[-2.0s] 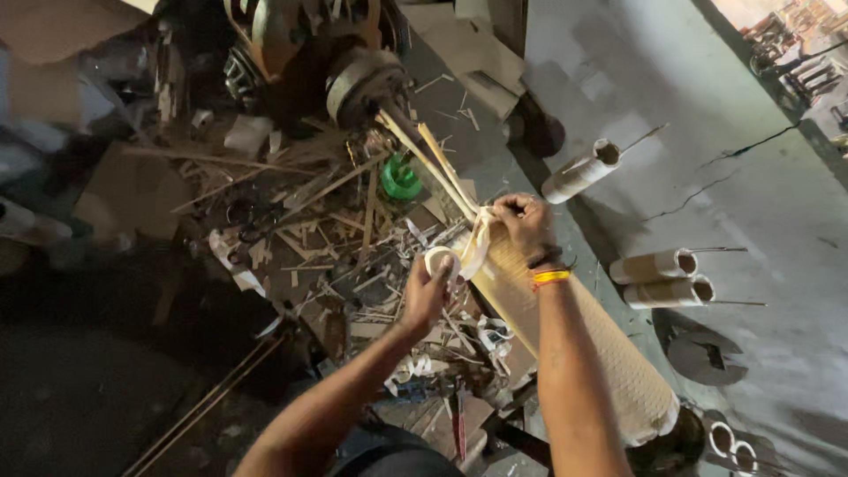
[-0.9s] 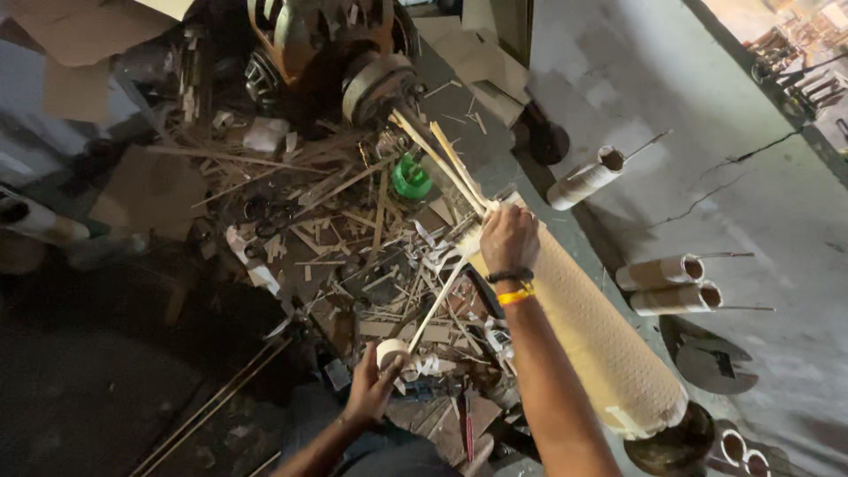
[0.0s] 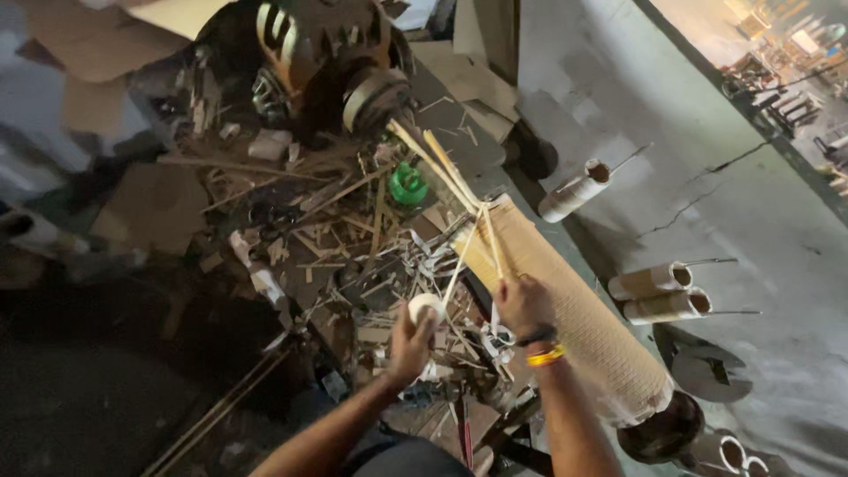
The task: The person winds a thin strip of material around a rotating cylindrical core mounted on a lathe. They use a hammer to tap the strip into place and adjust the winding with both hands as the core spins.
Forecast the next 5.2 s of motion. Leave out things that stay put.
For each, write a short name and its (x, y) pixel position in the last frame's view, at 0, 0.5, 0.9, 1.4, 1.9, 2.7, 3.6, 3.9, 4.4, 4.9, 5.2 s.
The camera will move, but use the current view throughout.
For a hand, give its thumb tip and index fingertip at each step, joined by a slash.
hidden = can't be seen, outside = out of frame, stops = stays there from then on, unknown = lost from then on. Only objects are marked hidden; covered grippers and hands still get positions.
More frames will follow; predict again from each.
roll of white cloth tape: (425, 310) (413, 301) (395, 263) (435, 112) (428, 88) (437, 231) (402, 331) (402, 326) (398, 338) (377, 161) (428, 87)
left hand: (427, 302)/(424, 292) (416, 307)/(415, 301) (400, 258)/(399, 247) (444, 133)/(435, 98) (405, 59)/(435, 43) (449, 241)/(446, 231) (420, 329)/(410, 302) (416, 339)/(402, 306) (409, 342)/(401, 321) (390, 168)/(372, 143) (433, 95)/(415, 72)
right hand: (497, 280)/(504, 280) (473, 298)/(493, 287) (477, 264)/(478, 267) (505, 196)/(503, 201) (501, 191)/(499, 205) (496, 203)/(494, 201) (483, 206)/(489, 207) (478, 218)/(487, 225) (485, 240)/(493, 229) (516, 213)/(510, 209) (505, 186)/(508, 191)

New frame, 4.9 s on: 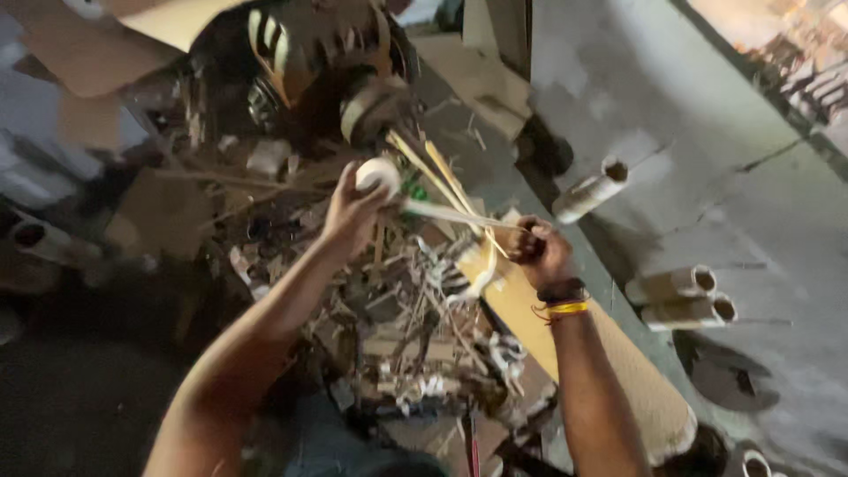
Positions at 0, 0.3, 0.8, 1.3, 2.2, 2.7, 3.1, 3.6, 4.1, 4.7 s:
roll of white cloth tape: (378, 178) (430, 96) (368, 194) (429, 290) (393, 348) (351, 358) (341, 364) (318, 368) (317, 393) (317, 377)
left hand: (391, 186)/(372, 158) (436, 105)/(417, 80) (386, 178)/(377, 174) (426, 294)/(426, 289) (395, 357)/(394, 342) (344, 351)/(366, 345) (333, 358)/(348, 353) (306, 365)/(319, 360) (321, 387)/(318, 369) (310, 387)/(314, 379)
right hand: (527, 230)/(519, 225) (515, 199)/(518, 203) (506, 208)/(506, 212) (499, 210)/(498, 208) (485, 239)/(493, 243) (463, 289)/(475, 301) (383, 371)/(380, 335) (333, 382)/(327, 343) (325, 390)/(319, 382) (327, 389)/(319, 372)

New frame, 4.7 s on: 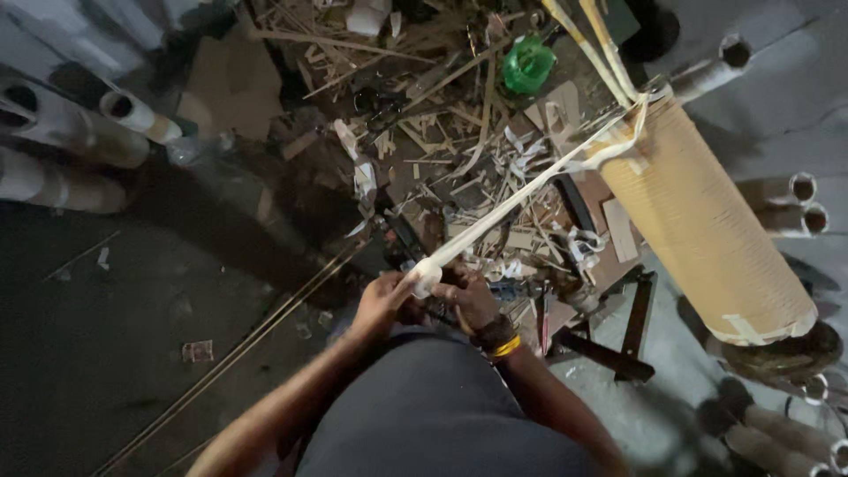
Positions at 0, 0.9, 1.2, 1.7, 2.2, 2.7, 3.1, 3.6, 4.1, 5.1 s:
roll of white cloth tape: (424, 277) (474, 322) (477, 320) (454, 303) (463, 318) (462, 293) (463, 270) (465, 276) (469, 282) (493, 284)
left hand: (419, 286)/(418, 278) (473, 341)/(461, 302) (468, 331)/(462, 304) (454, 311)/(447, 300) (470, 318)/(458, 300) (471, 304)/(454, 294) (469, 286)/(455, 279) (466, 297)/(454, 265) (474, 297)/(460, 271) (497, 303)/(480, 275)
right hand: (438, 290)/(425, 271) (481, 331)/(462, 303) (499, 339)/(463, 290) (470, 298)/(455, 289) (493, 292)/(477, 275) (581, 122)/(576, 125) (517, 203)/(516, 217) (483, 268)/(473, 281) (480, 283)/(468, 266) (616, 94)/(606, 105)

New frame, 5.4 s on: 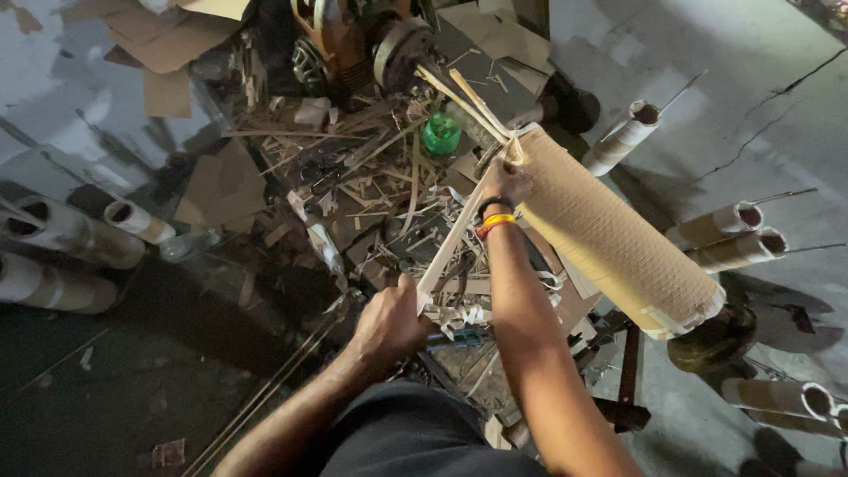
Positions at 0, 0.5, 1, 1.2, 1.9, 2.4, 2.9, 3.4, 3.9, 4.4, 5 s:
roll of white cloth tape: (417, 298) (424, 298) (423, 293) (426, 291) (421, 288) (422, 285) (419, 284) (436, 293) (436, 308) (442, 311) (428, 322)
left hand: (422, 314)/(405, 294) (426, 311)/(414, 305) (434, 301)/(422, 266) (430, 300)/(417, 285) (435, 291)/(418, 285) (437, 288)/(419, 282) (433, 285)/(418, 281) (444, 297)/(426, 294) (446, 311)/(424, 313) (428, 315)/(424, 307) (482, 220)/(475, 234)
right hand: (503, 146)/(501, 159) (429, 267)/(426, 280) (425, 297)/(422, 277) (437, 271)/(431, 285) (483, 224)/(485, 226) (458, 268)/(463, 268) (472, 195)/(475, 199) (450, 265)/(451, 274) (436, 303)/(431, 297) (460, 296)/(435, 308) (452, 309)/(427, 310)

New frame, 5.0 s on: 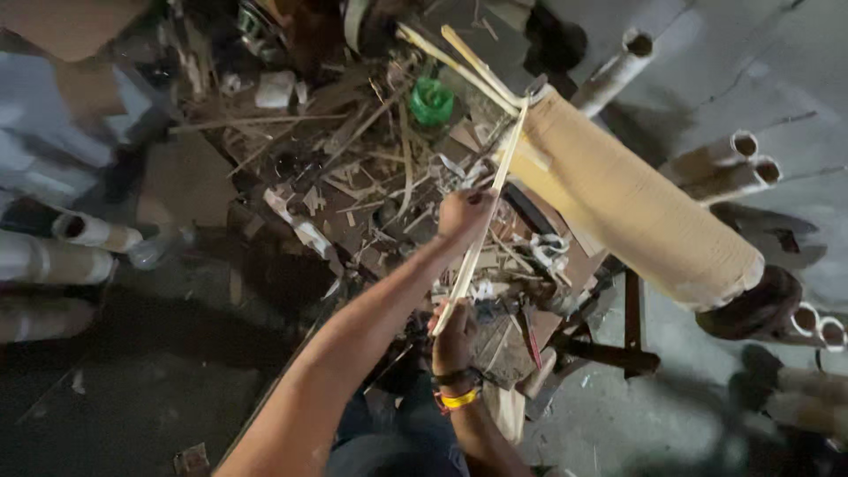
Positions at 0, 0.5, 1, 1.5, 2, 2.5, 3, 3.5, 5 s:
roll of white cloth tape: (443, 318) (437, 320) (408, 293) (410, 304) hidden hidden hidden hidden (455, 210)
left hand: (488, 201)/(480, 215) (492, 203)/(481, 206) (475, 204)/(465, 212) (478, 219)/(478, 216) (475, 240)/(478, 233) (460, 235)/(460, 236) (462, 226)/(467, 221) (481, 203)/(483, 202) (441, 220)/(443, 197)
right hand: (467, 302)/(440, 305) (463, 303)/(436, 305) (427, 277)/(410, 288) (426, 294)/(422, 295) (425, 297)/(438, 292) (426, 294)/(416, 285) (433, 281)/(421, 273) (441, 265)/(442, 255) (476, 206)/(460, 200)

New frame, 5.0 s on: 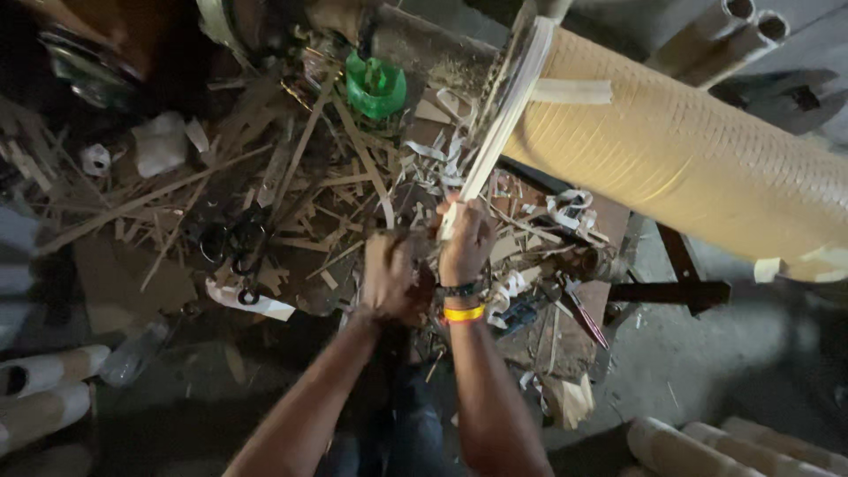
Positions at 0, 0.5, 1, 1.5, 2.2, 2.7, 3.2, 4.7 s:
roll of white cloth tape: (450, 221) (460, 206) (462, 186) (464, 170) (470, 183) (465, 181) (482, 174) (501, 166)
hammer: (554, 266) (554, 266) (554, 266) (554, 266) (554, 266) (554, 266) (600, 270) (787, 170)
left hand: (439, 243)/(432, 213) (455, 234)/(449, 206) (463, 220)/(453, 188) (465, 193)/(452, 167) (489, 189)/(458, 189) (484, 183)/(455, 184) (502, 180)/(475, 182) (511, 183)/(482, 162)
right hand: (477, 207)/(452, 205) (470, 196)/(456, 197) (470, 174)/(464, 195) (469, 158)/(476, 181) (520, 323)/(517, 327) (411, 308)/(421, 295) (572, 320)/(565, 301) (694, 190)/(667, 182)

